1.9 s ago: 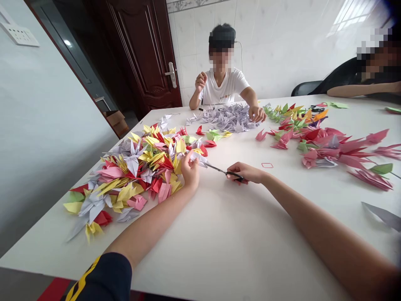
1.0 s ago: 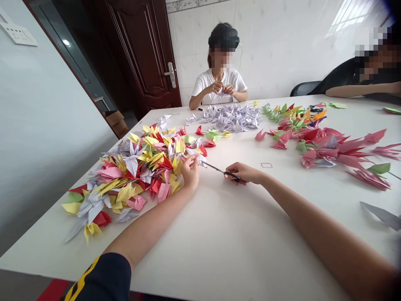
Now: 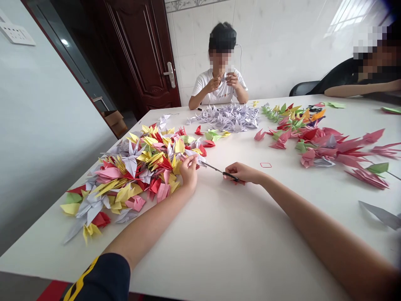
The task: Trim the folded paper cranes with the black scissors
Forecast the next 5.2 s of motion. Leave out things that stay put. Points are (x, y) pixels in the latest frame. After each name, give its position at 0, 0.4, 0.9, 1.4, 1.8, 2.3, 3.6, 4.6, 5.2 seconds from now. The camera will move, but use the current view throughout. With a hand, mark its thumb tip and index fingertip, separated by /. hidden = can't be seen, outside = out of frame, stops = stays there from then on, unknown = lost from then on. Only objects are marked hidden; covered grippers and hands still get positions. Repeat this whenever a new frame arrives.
black-handled scissors: (222, 173) (222, 173) (223, 172) (223, 170) (223, 169) (225, 167) (225, 168) (229, 168) (240, 150)
pale lavender paper crane: (195, 157) (194, 157) (194, 156) (197, 159) (196, 159) (196, 162) (197, 153) (203, 164) hidden
left hand: (197, 157)/(198, 155) (194, 157)/(196, 155) (192, 159)/(195, 153) (204, 163)/(201, 156) (203, 162)/(201, 157) (203, 159)/(200, 158) (196, 155)/(195, 157) (186, 154)/(188, 156) (187, 156)/(191, 159)
right hand: (223, 180)/(231, 180) (223, 180)/(232, 180) (223, 179)/(232, 180) (224, 176)/(232, 178) (225, 174)/(233, 178) (227, 170)/(233, 177) (227, 173)/(234, 177) (234, 174)/(238, 175) (238, 154)/(242, 161)

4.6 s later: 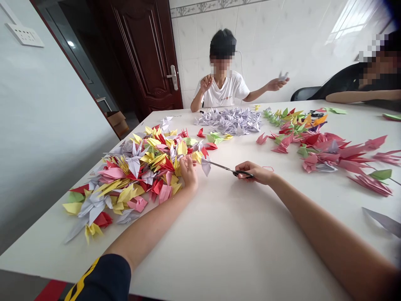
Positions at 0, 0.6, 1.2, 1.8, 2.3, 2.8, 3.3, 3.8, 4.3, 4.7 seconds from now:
black-handled scissors: (232, 171) (242, 153) (237, 159) (238, 159) (230, 159) stops
yellow paper crane: (197, 156) (197, 156) (197, 156) (197, 156) (215, 165) (217, 169) (219, 172) (222, 174) (220, 171) (219, 171)
left hand: (189, 156)/(191, 158) (190, 157)/(193, 160) (208, 170)/(209, 163) (210, 173)/(207, 157) (215, 166)/(217, 161) (220, 173)/(221, 160) (223, 177)/(223, 160) (225, 176)/(224, 164) (219, 167)/(217, 165) (217, 168)/(208, 159)
right hand: (237, 177)/(240, 178) (241, 157)/(245, 164) (235, 162)/(242, 167) (235, 162)/(242, 168) (222, 169)/(226, 169) (221, 174)/(224, 170) (223, 175)/(226, 168) stops

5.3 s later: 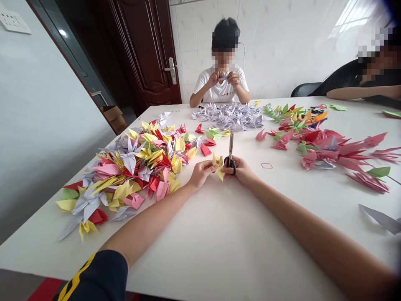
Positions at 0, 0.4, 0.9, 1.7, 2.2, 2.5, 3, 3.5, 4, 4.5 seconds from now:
yellow paper crane: (219, 166) (208, 159) (211, 160) (213, 167) (216, 170) (218, 171) (219, 166) (218, 165) (219, 164) (215, 164)
left hand: (218, 166)/(220, 165) (209, 157)/(206, 159) (213, 162)/(211, 160) (216, 169)/(216, 163) (216, 169)/(217, 166) (222, 170)/(217, 168) (217, 162)/(211, 166) (215, 165)/(212, 163) stops
right hand: (221, 170)/(226, 166) (228, 157)/(229, 165) (222, 166)/(223, 164) (217, 166)/(226, 167) (220, 164)/(229, 165) (217, 167)/(228, 167) (222, 165)/(230, 164) (220, 164)/(228, 164) (224, 162)/(232, 163) (220, 164)/(232, 164)

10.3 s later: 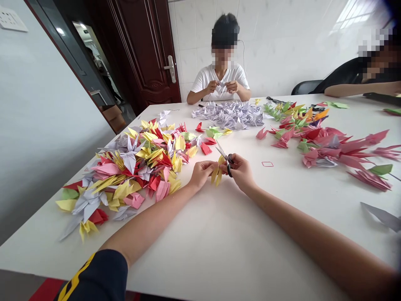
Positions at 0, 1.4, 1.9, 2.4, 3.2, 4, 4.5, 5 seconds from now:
black-handled scissors: (226, 158) (237, 156) (233, 156) (233, 157) (232, 160) (229, 157) (228, 153) (231, 142)
yellow paper crane: (217, 171) (217, 163) (218, 165) (216, 165) (218, 167) (220, 166) (220, 170) (220, 164)
left hand: (219, 164)/(221, 168) (219, 164)/(213, 153) (222, 166)/(214, 155) (219, 165)/(213, 155) (220, 166)/(216, 160) (220, 167)/(212, 152) (219, 168)/(219, 162) (215, 165)/(214, 168)
right hand: (219, 167)/(230, 165) (224, 162)/(233, 159) (222, 164)/(229, 161) (223, 162)/(234, 162) (219, 166)/(231, 165) (219, 164)/(231, 165) (222, 161)/(227, 162) (231, 148)/(234, 151)

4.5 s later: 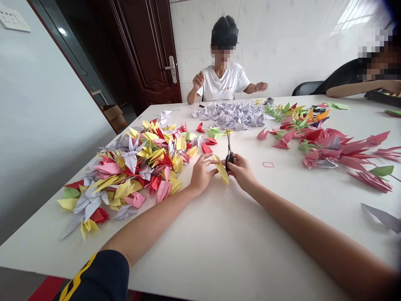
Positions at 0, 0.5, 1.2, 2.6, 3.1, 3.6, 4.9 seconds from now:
black-handled scissors: (229, 153) (232, 143) (263, 154) (246, 163) (244, 163) (234, 162) (239, 155)
yellow paper crane: (221, 170) (221, 164) (218, 160) (218, 165) (223, 165) (209, 159) (210, 157)
left hand: (220, 168)/(220, 163) (216, 165)/(215, 168) (216, 164)/(215, 163) (212, 167)/(214, 161) (216, 164)/(215, 160) (207, 158)/(195, 150) (206, 156)/(201, 159)
right hand: (222, 162)/(228, 162) (232, 148)/(235, 151) (268, 161)/(279, 157) (258, 167)/(263, 168) (254, 166)/(262, 168) (240, 164)/(247, 165) (248, 158)/(249, 156)

